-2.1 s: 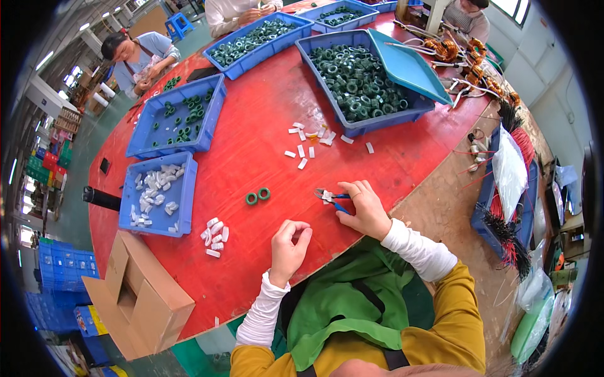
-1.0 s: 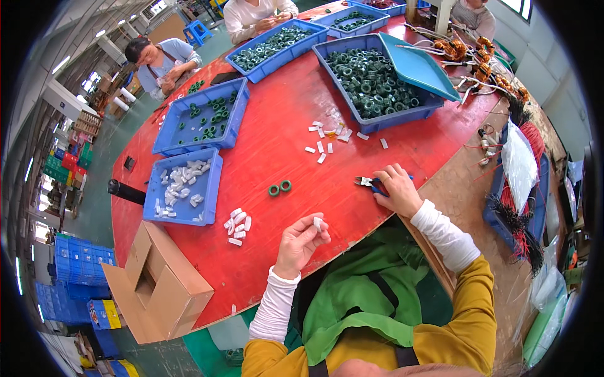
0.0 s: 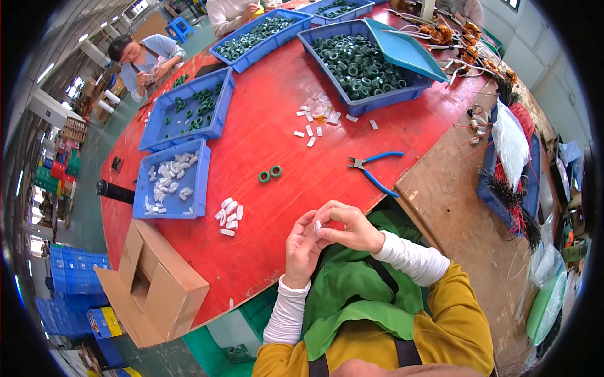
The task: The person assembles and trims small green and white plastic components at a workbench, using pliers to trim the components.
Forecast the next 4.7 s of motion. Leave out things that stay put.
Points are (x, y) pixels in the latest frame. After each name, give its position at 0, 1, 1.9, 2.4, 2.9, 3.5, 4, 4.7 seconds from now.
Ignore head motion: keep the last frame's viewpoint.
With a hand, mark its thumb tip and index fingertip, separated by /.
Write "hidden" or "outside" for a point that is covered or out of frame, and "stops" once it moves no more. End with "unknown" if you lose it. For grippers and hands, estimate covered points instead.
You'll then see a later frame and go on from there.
green ring core: (276, 172) (276, 172) (276, 172) (276, 172) (275, 173) (313, 234) (316, 239) (319, 240)
left hand: (311, 226)/(315, 211) (303, 224)/(308, 230) (318, 225)/(313, 229) (310, 214)/(304, 215) (282, 179)/(276, 176) (303, 230)/(312, 229) (307, 233)/(318, 233) (310, 235)/(321, 234)
right hand: (323, 234)/(321, 225) (333, 231)/(338, 227) (319, 234)/(311, 220) (318, 222)/(317, 221) (325, 214)/(325, 218) (330, 231)/(340, 231) (333, 241)/(343, 237) (331, 243)/(341, 236)

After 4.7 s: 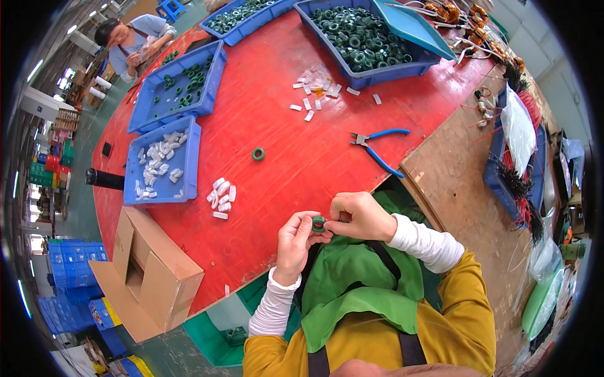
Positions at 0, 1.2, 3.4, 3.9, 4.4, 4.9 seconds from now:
green ring core: (318, 223) (319, 227) (326, 234) (314, 238) (300, 239) (309, 237)
left hand: (309, 217)/(320, 215) (322, 227)/(318, 218) (325, 233)/(324, 226) (304, 238)/(309, 227) (289, 239)/(295, 228) (293, 236)/(302, 225)
right hand: (331, 226)/(342, 218) (334, 221)/(338, 226) (336, 225)/(340, 222) (337, 234)/(322, 226) (318, 238)/(314, 227) (324, 218)/(317, 209)

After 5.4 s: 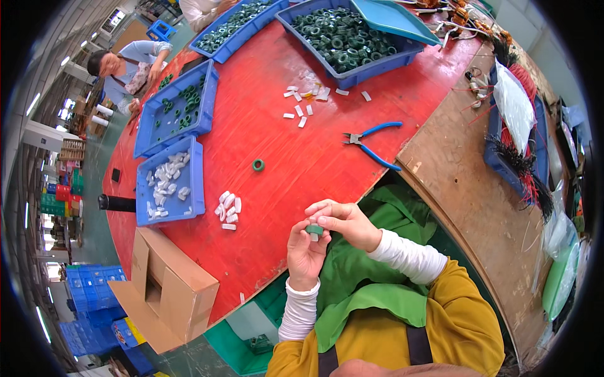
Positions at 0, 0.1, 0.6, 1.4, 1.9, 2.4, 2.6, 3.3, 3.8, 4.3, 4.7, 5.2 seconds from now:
small white tape bundle: (314, 237) (314, 234) (317, 232) (319, 232) (323, 232) (323, 234) (324, 232) (333, 230) (337, 212) (336, 218) (336, 226) (336, 233)
green ring core: (314, 229) (314, 227) (312, 219) (311, 218) (315, 218) (315, 218) (318, 218) (325, 218) (331, 224) (338, 232) (336, 233) (334, 227)
left hand: (299, 233)/(305, 222) (299, 231)/(305, 220) (303, 226)/(305, 215) (300, 223)/(302, 214) (304, 223)/(305, 213) (303, 221)/(306, 213) (306, 221)/(310, 213) (318, 223)/(318, 215) (328, 227)/(328, 219) (333, 235)/(335, 227) (328, 235)/(332, 227) (328, 232)/(331, 224)
right hand: (323, 220)/(314, 215) (326, 218)/(318, 212) (327, 229)/(318, 224) (479, 304)/(451, 304) (465, 325)/(449, 326) (352, 234)/(341, 234) (345, 232)/(329, 238) (340, 228)/(336, 225) (339, 213)/(339, 208) (339, 223)/(340, 215) (345, 227)/(338, 222) (345, 230)/(341, 222)

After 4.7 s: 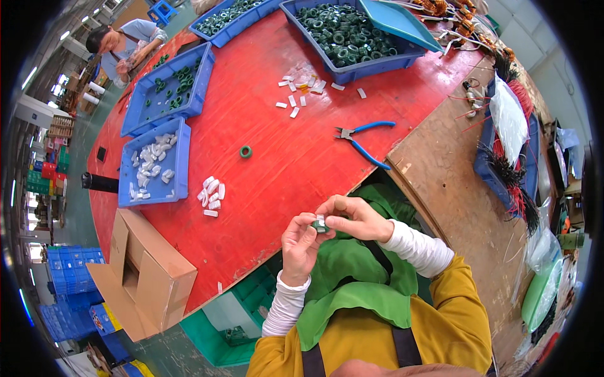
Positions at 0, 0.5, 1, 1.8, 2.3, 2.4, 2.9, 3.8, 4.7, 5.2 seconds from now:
small white tape bundle: (321, 220) (320, 227) (322, 225) (325, 211) (332, 210) (332, 205) (330, 211) (323, 220) (333, 223) (318, 230)
left hand: (312, 228)/(316, 221) (312, 225)/(316, 217) (312, 221)/(315, 213) (311, 219)/(314, 211) (314, 218)/(317, 210) (314, 220)/(318, 212) (320, 227)/(323, 220) (318, 220)/(324, 207) (313, 221)/(316, 213) (312, 239)/(318, 229)
right hand: (330, 221)/(323, 216) (330, 224)/(326, 216) (327, 229)/(328, 218) (329, 217)/(333, 209) (333, 214)/(338, 207) (333, 210)/(339, 204) (333, 214)/(330, 210) (335, 215)/(334, 201) (335, 226)/(340, 222) (329, 225)/(332, 224)

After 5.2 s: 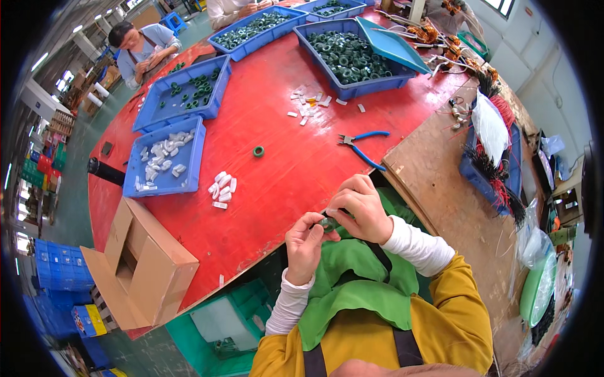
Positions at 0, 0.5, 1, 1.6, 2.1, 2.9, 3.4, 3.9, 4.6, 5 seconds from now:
small white tape bundle: (327, 214) (318, 214) (310, 215) (288, 229) (292, 199) (323, 219) (320, 230) (320, 222) (320, 209) (318, 218)
green ring core: (327, 224) (318, 223) (309, 212) (285, 218) (293, 218) (321, 224) (319, 222) (316, 219) (320, 222) (323, 227)
left hand: (319, 225)/(325, 217) (308, 224)/(313, 218) (304, 216)/(306, 205) (277, 223)/(279, 215) (287, 222)/(291, 213) (311, 227)/(315, 218) (313, 227)/(316, 215) (310, 223)/(310, 214) (317, 225)/(318, 219) (318, 229)/(319, 222)
right hand: (335, 211)/(339, 207) (327, 218)/(324, 214) (320, 210)/(320, 200) (296, 232)/(296, 227) (298, 206)/(301, 197) (329, 222)/(320, 211) (327, 218)/(323, 204) (330, 228)/(328, 224) (327, 209)/(327, 204) (326, 220)/(325, 214)

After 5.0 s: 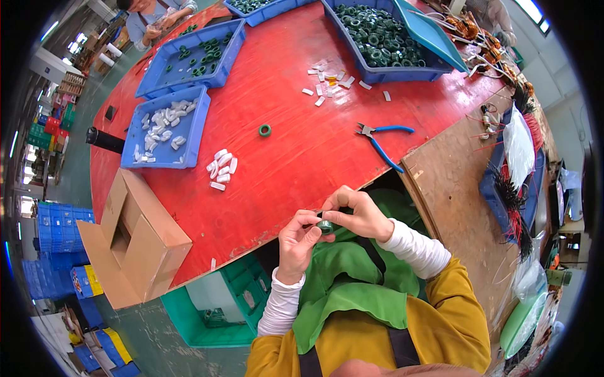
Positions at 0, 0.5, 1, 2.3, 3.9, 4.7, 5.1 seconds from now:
small white tape bundle: (321, 215) (322, 224) (323, 228) (327, 214) (329, 211) (322, 213) (320, 215)
left hand: (319, 228)/(321, 220) (317, 223)/(322, 211) (314, 220)/(319, 207) (319, 228)/(322, 220) (319, 218)/(322, 211) (310, 221)/(314, 214) (308, 224)/(311, 217)
right hand: (329, 218)/(329, 212) (332, 225)/(332, 220) (329, 231)/(330, 221) (328, 214)/(327, 212) (336, 217)/(339, 212) (464, 245)/(435, 277) (516, 278)/(474, 320)

